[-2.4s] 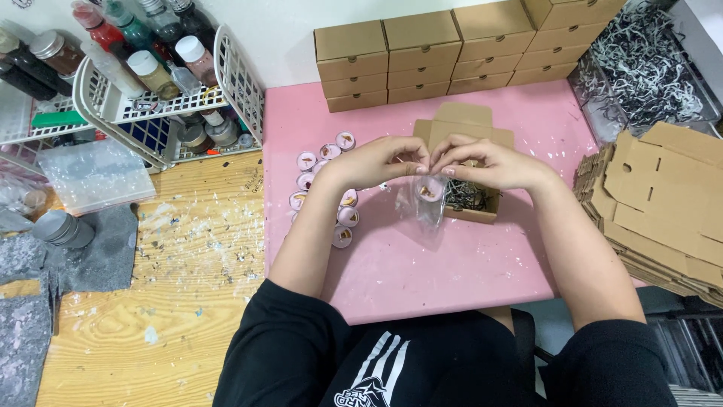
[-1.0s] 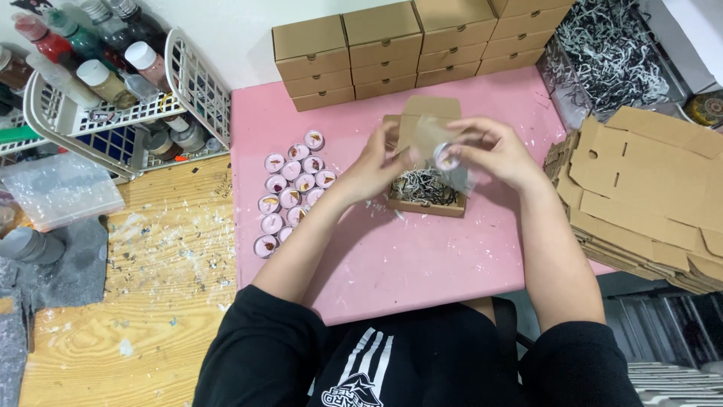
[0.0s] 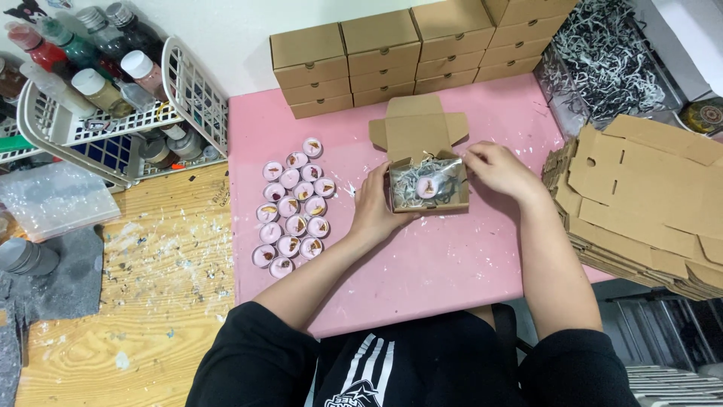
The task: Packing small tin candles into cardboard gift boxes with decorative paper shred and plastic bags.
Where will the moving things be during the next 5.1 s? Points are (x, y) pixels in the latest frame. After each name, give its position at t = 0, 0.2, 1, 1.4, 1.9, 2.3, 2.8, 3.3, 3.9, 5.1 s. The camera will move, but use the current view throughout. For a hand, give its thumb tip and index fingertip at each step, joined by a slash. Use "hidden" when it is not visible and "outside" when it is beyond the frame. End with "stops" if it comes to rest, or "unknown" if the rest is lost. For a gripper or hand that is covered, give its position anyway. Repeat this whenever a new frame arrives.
brown cardboard gift box: (428, 185) (427, 185) (416, 169) (415, 169) (413, 170) (413, 170) (413, 170) (411, 170) (400, 155) (439, 55)
pink tin candle: (427, 188) (427, 188) (411, 177) (410, 177) hidden hidden hidden hidden hidden hidden
small clear plastic bag: (429, 183) (427, 182) (415, 174) (414, 175) hidden hidden hidden hidden hidden hidden
bunch of black and white paper shred: (416, 192) (416, 192) (398, 181) (397, 182) hidden hidden hidden hidden hidden hidden
left hand: (418, 217)/(388, 161) (418, 215)/(385, 158) (410, 199)/(372, 151) (408, 198)/(370, 154) (406, 197)/(368, 151) (396, 182)/(376, 151) (388, 177)/(379, 155) (386, 180)/(382, 162) (378, 173)/(369, 147) (423, 105)/(390, 43)
right hand: (463, 153)/(468, 158) (457, 156)/(451, 160) (445, 186)/(440, 141) (434, 199)/(433, 148) (442, 170)/(438, 142) (436, 178)/(434, 149) (435, 172)/(433, 151) (439, 176)/(433, 157) (439, 163)/(444, 120) (506, 88)/(512, 64)

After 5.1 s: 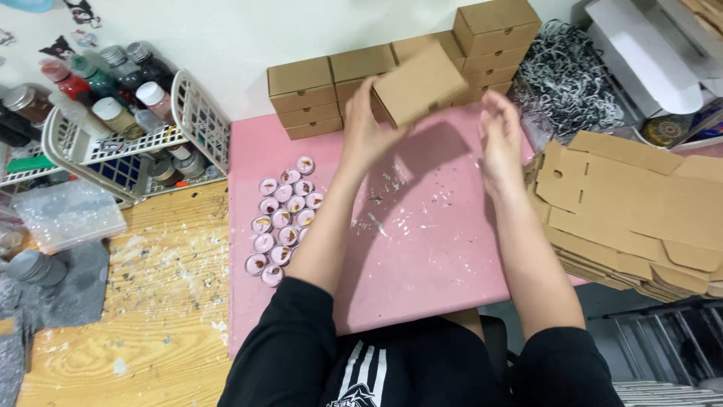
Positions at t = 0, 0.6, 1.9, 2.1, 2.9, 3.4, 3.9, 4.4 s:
brown cardboard gift box: (419, 86) (439, 33) (441, 44) stops
brown cardboard gift box: (622, 194) (622, 194) (644, 200) (641, 201) (508, 144) (415, 192) (419, 199) (426, 215)
left hand: (408, 130)/(376, 76) (426, 63)/(402, 22) (533, 217)/(544, 192) (531, 218)/(537, 194) (453, 151)/(483, 157) (386, 198)/(372, 173) (381, 229)/(378, 179) (404, 245)/(393, 189)
right hand: (483, 115)/(488, 94) (504, 68)/(503, 29) (541, 173)/(561, 190) (533, 185)/(557, 186) (509, 200)/(507, 195) (441, 239)/(433, 218) (463, 237)/(459, 183) (444, 242)/(448, 188)

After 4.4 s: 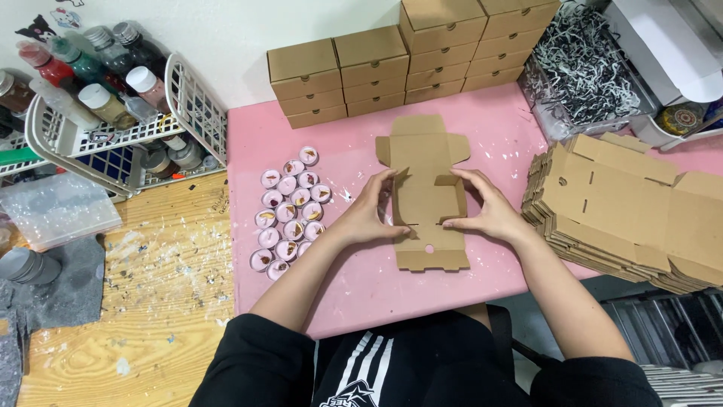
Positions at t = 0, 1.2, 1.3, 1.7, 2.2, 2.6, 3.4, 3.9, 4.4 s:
brown cardboard gift box: (428, 198) (430, 189) (430, 187) (428, 185) (428, 186) (428, 186) (462, 181) (455, 168) (455, 168)
left hand: (406, 230)/(395, 172) (416, 223)/(400, 184) (418, 223)/(399, 178) (413, 222)/(412, 199) (413, 223)/(407, 209) (415, 223)/(409, 207) (462, 183)/(463, 153) (552, 119)/(550, 88) (581, 66)/(580, 46)
right hand: (447, 226)/(451, 170) (469, 193)/(451, 170) (448, 213)/(450, 171) (439, 225)/(434, 198) (439, 226)/(440, 215) (440, 224)/(443, 217) (603, 86)/(625, 80) (609, 73)/(614, 59) (585, 91)/(605, 51)

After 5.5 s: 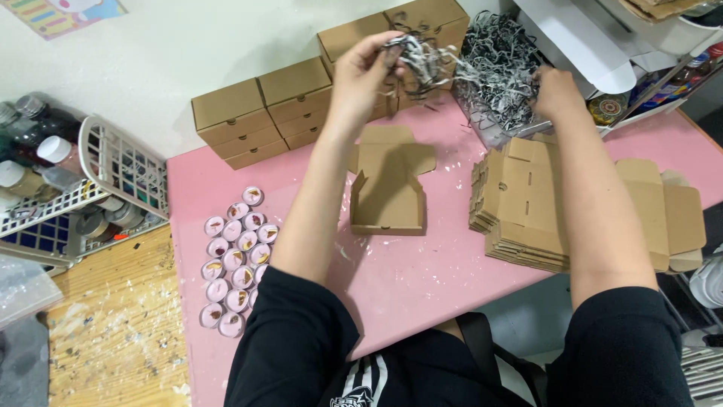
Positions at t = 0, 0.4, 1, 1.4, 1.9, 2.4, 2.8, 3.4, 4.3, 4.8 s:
bunch of black and white paper shred: (420, 61) (384, 107) (387, 174) (408, 173) (418, 174) (419, 160) (401, 188) (380, 215) (393, 218) (397, 218)
left hand: (395, 51)/(403, 36) (366, 89)/(374, 77) (378, 158)/(390, 151) (401, 166)/(405, 160) (406, 169)/(411, 168) (399, 154)/(417, 139) (384, 179)/(393, 175) (368, 196)/(375, 184) (388, 216)/(395, 203) (391, 218)/(396, 204)
right hand: (533, 107)/(534, 79) (436, 139)/(429, 94) (506, 87)/(528, 60) (409, 200)/(400, 179) (432, 191)/(420, 174) (438, 176)/(428, 155) (412, 204)/(405, 173) (398, 204)/(392, 193) (510, 89)/(502, 78) (517, 94)/(527, 72)

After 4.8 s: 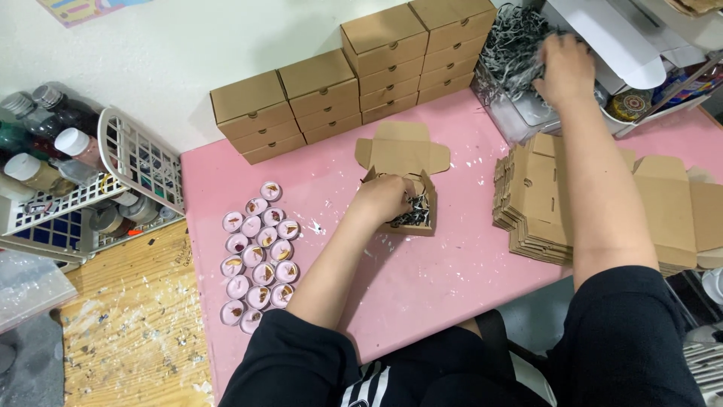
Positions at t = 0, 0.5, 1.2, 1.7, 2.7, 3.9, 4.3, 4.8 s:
small clear plastic bag: hidden hidden (518, 118) (399, 165) (394, 202) (301, 141) (300, 144) (328, 181)
pink tin candle: (288, 230) (288, 230) (288, 230) (288, 230) (288, 230) (288, 230) (292, 231) (376, 161)
left hand: (405, 211)/(410, 197) (409, 212)/(413, 198) (421, 189)/(411, 166) (397, 162)/(394, 147) (404, 175)/(404, 163) (290, 145)/(278, 140) (291, 150)/(279, 143) (320, 167)/(314, 164)
right hand: (536, 84)/(548, 61) (529, 114)/(535, 106) (533, 97)/(530, 95) (420, 161)/(414, 145) (412, 188)/(413, 179) (333, 243)/(331, 226) (298, 243)/(294, 218) (384, 176)/(380, 142)

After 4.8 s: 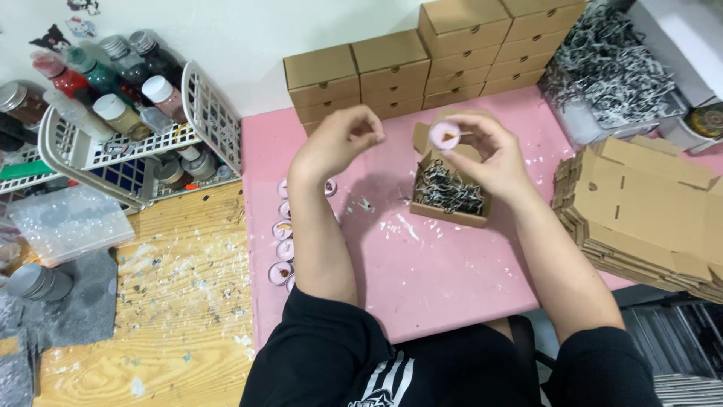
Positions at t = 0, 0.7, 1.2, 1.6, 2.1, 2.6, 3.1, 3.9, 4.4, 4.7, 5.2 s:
small clear plastic bag: (387, 153) (455, 197) (448, 202) (449, 174) (464, 153) (466, 142) (468, 163) (467, 149) (474, 115) (474, 124) (451, 181)
pink tin candle: (445, 136) (466, 153) (452, 177) (448, 169) (460, 147) (464, 143) (468, 161) (462, 153) (471, 121) (474, 129) (450, 183)
left hand: (382, 138)/(376, 134) (447, 178)/(446, 173) (443, 173)/(442, 171) (447, 149)/(445, 145) (453, 143)/(446, 113) (461, 130)/(461, 122) (465, 143)/(466, 130) (453, 137)/(454, 126) (447, 112)/(446, 98) (441, 110)/(438, 107) (421, 157)/(417, 158)
right hand: (446, 154)/(449, 119) (480, 169)/(468, 140) (471, 174)/(455, 159) (464, 172)/(457, 137) (472, 145)/(471, 129) (488, 128)/(480, 118) (493, 126)/(493, 126) (555, 112)/(536, 139) (498, 125)/(487, 125) (501, 125)/(499, 123) (482, 179)/(485, 187)

